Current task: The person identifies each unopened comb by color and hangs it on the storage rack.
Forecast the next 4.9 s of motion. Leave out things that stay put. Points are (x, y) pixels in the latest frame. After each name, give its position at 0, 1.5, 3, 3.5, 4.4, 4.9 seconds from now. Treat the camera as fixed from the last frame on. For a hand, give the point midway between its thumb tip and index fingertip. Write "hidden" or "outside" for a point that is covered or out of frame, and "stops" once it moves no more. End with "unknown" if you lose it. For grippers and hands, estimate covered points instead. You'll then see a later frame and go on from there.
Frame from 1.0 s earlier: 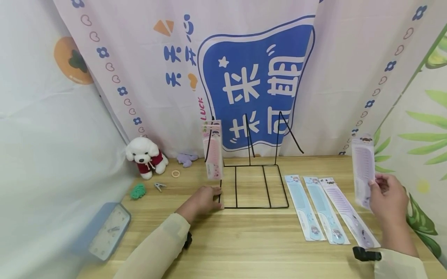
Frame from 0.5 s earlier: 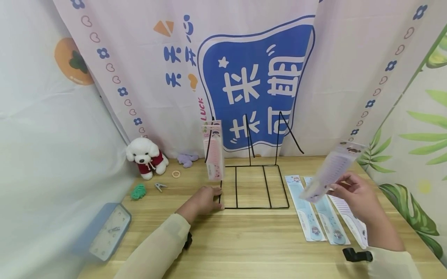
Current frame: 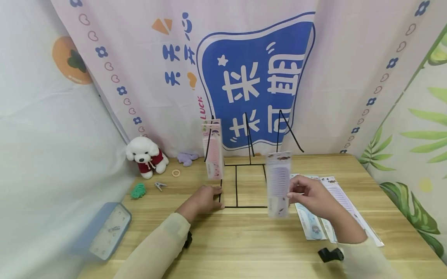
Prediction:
purple packaged comb: (279, 184) (250, 157) (242, 140) stops
right hand: (282, 193) (252, 162) (249, 150) (257, 159) (341, 197) unknown

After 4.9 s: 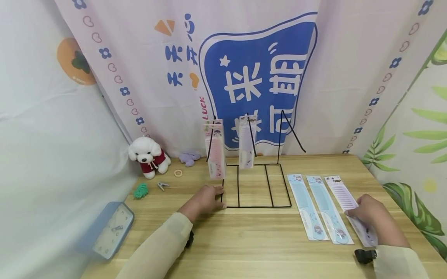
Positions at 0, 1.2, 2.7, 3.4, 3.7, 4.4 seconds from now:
purple packaged comb: hidden (336, 173) (257, 186) (253, 160) (251, 155) (250, 148)

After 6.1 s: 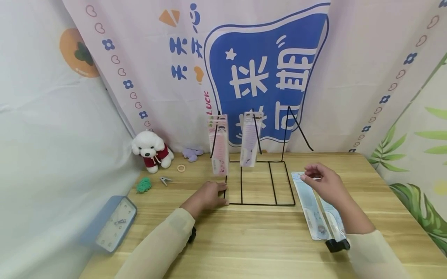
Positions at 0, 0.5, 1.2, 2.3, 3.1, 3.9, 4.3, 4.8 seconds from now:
blue packaged comb: (333, 213) (333, 208) (336, 205) (338, 177) (312, 183) (301, 166) (293, 150) (291, 141)
right hand: (296, 172) (326, 199) (333, 209) (327, 185) (308, 193) (299, 175) (290, 158) (288, 151)

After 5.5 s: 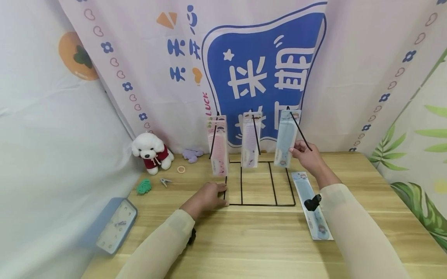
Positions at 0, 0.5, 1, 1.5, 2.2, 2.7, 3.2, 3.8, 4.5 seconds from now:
blue packaged comb: (310, 206) (310, 206) (310, 206) (317, 203) (323, 198) (332, 170) (333, 179) (319, 187) (310, 173)
right hand: (284, 148) (285, 149) (294, 178) (310, 204) (320, 189) (329, 177) (323, 188) (310, 194) (302, 182)

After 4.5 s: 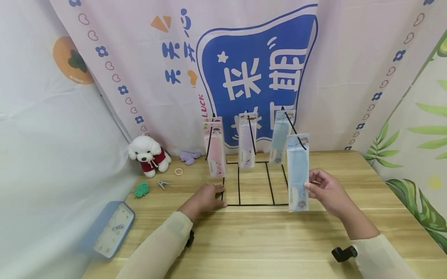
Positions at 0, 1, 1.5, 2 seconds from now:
blue packaged comb: (298, 172) (287, 146) (284, 143) (283, 142)
right hand: (298, 182) (287, 152) (283, 151) (282, 150)

